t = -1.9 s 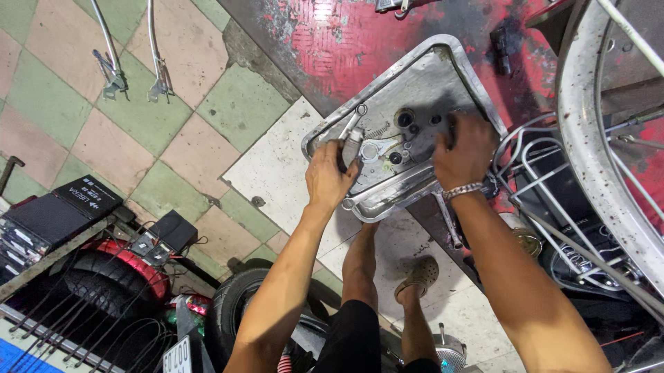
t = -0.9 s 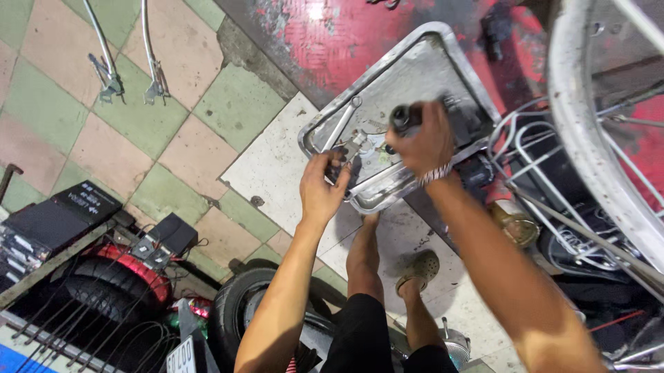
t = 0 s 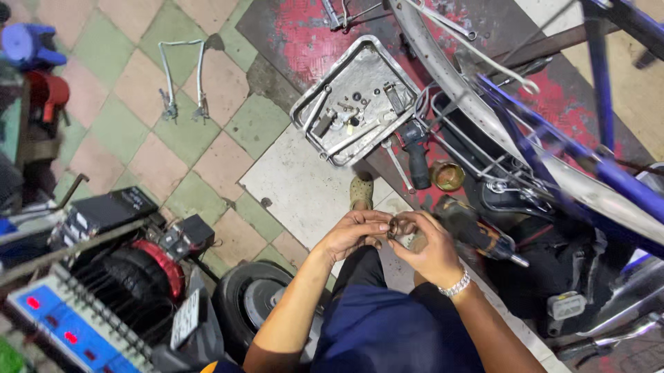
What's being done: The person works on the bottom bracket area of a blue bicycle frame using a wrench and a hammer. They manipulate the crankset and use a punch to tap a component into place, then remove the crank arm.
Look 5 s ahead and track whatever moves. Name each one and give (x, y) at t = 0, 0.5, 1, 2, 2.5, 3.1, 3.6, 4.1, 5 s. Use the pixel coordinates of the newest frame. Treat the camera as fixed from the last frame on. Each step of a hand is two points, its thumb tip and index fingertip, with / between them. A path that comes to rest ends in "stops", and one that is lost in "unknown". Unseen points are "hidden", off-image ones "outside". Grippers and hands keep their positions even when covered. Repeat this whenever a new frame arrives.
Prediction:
dark threaded bottom bracket cup: (398, 227) (465, 254) outside outside outside outside outside outside outside
left hand: (383, 227)/(393, 220) (482, 274)/(475, 238) outside outside outside outside outside outside outside
right hand: (392, 242)/(399, 217) (640, 312)/outside outside outside outside outside outside outside outside

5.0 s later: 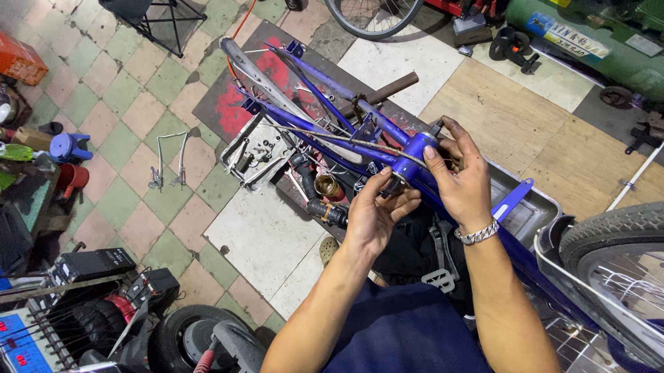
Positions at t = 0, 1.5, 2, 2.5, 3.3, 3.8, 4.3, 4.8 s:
left hand: (381, 171)/(399, 180) (411, 187)/(385, 169) (401, 184)/(390, 179) (394, 179)/(389, 174) (401, 181)/(388, 171) (395, 185)/(375, 167) (354, 169)/(376, 169) (376, 167)/(396, 174)

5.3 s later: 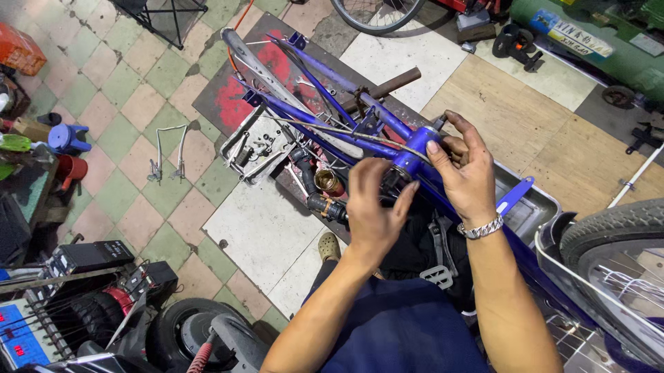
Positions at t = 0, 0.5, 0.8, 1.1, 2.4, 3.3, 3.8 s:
bottom bracket spindle: (416, 151) (417, 152) (416, 149) (417, 151) (408, 164) stops
left hand: (409, 181)/(384, 163) (415, 181)/(384, 160) (401, 169)/(397, 167) (400, 166)/(403, 171) (312, 198)/(346, 198) (240, 198)/(247, 195) (233, 168)/(238, 167)
right hand: (428, 145)/(446, 115) (428, 145)/(447, 114) (428, 145)/(447, 115) (429, 146)/(449, 116) (303, 261)/(296, 226) (256, 217)/(271, 212) (245, 209)/(256, 209)

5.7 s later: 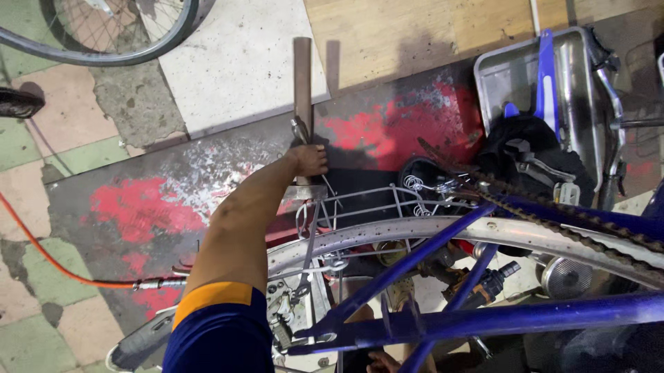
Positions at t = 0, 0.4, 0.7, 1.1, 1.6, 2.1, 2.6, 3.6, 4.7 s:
heavy hammer with brown handle: (303, 130) (224, 143) (185, 322) outside outside outside (607, 353) (617, 303) (622, 313)
long screwdriver used as a punch: (311, 153) (252, 177) (166, 276) outside (569, 350) (588, 355) outside outside outside
left hand: (316, 174)/(320, 170) (258, 196)/(259, 184) (178, 316)/(159, 296) outside outside outside outside outside unknown
right hand: outside/(384, 355) (380, 369)/(382, 349) outside outside outside/(562, 365) (613, 347)/(600, 328) (618, 322)/(600, 307) (602, 315)/(602, 294) (591, 319)/(587, 296)

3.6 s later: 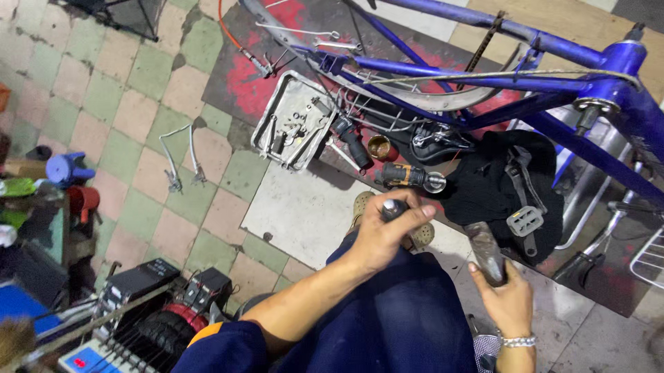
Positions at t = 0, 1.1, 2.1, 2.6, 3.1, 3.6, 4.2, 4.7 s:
heavy hammer with brown handle: (488, 257) (474, 249) (582, 291) (615, 278) outside outside outside outside
long screwdriver used as a punch: (393, 210) outside outside outside outside outside outside outside
left hand: (427, 210)/(414, 226) outside outside outside outside outside outside outside
right hand: (471, 267)/(488, 267) (458, 254)/(474, 256) (558, 287)/(555, 296) (594, 284)/(592, 298) outside/(647, 283) outside outside outside

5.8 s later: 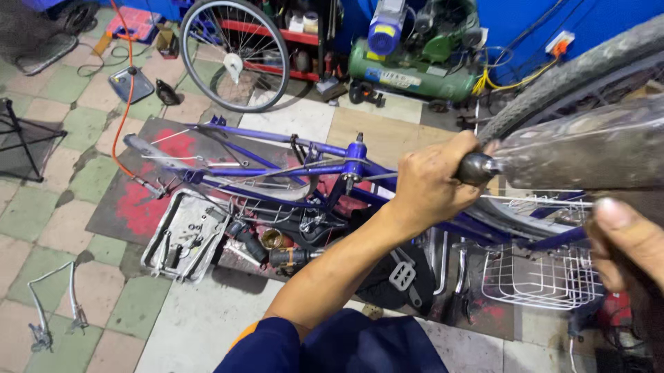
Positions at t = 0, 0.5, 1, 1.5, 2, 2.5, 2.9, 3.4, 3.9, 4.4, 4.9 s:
heavy hammer with brown handle: (612, 171) (603, 185) (595, 214) (592, 221) (612, 212) (605, 250) (621, 278) (528, 296) (472, 292) (464, 309) (463, 310)
long screwdriver used as a punch: (441, 171) (451, 180) (464, 190) (462, 198) (472, 197) (470, 208) (480, 221) (504, 266) (448, 298) (446, 315) (444, 315)
left hand: (497, 161)/(474, 157) (501, 178)/(485, 167) (517, 178)/(492, 180) (512, 193)/(496, 185) (516, 200)/(515, 180) (514, 206)/(521, 189) (520, 226)/(527, 211) (555, 283)/(514, 258) (409, 224)/(384, 213) (350, 185)/(360, 201) (355, 191)/(354, 202)
right hand: (630, 235)/(610, 260) (620, 252)/(604, 274) (610, 258)/(600, 282) (606, 253)/(590, 276) (608, 258)/(591, 270) (611, 273)/(597, 275) (612, 291)/(601, 284) (504, 303)/(496, 285) (451, 305)/(447, 282) (440, 328)/(446, 325) (438, 328)/(444, 334)

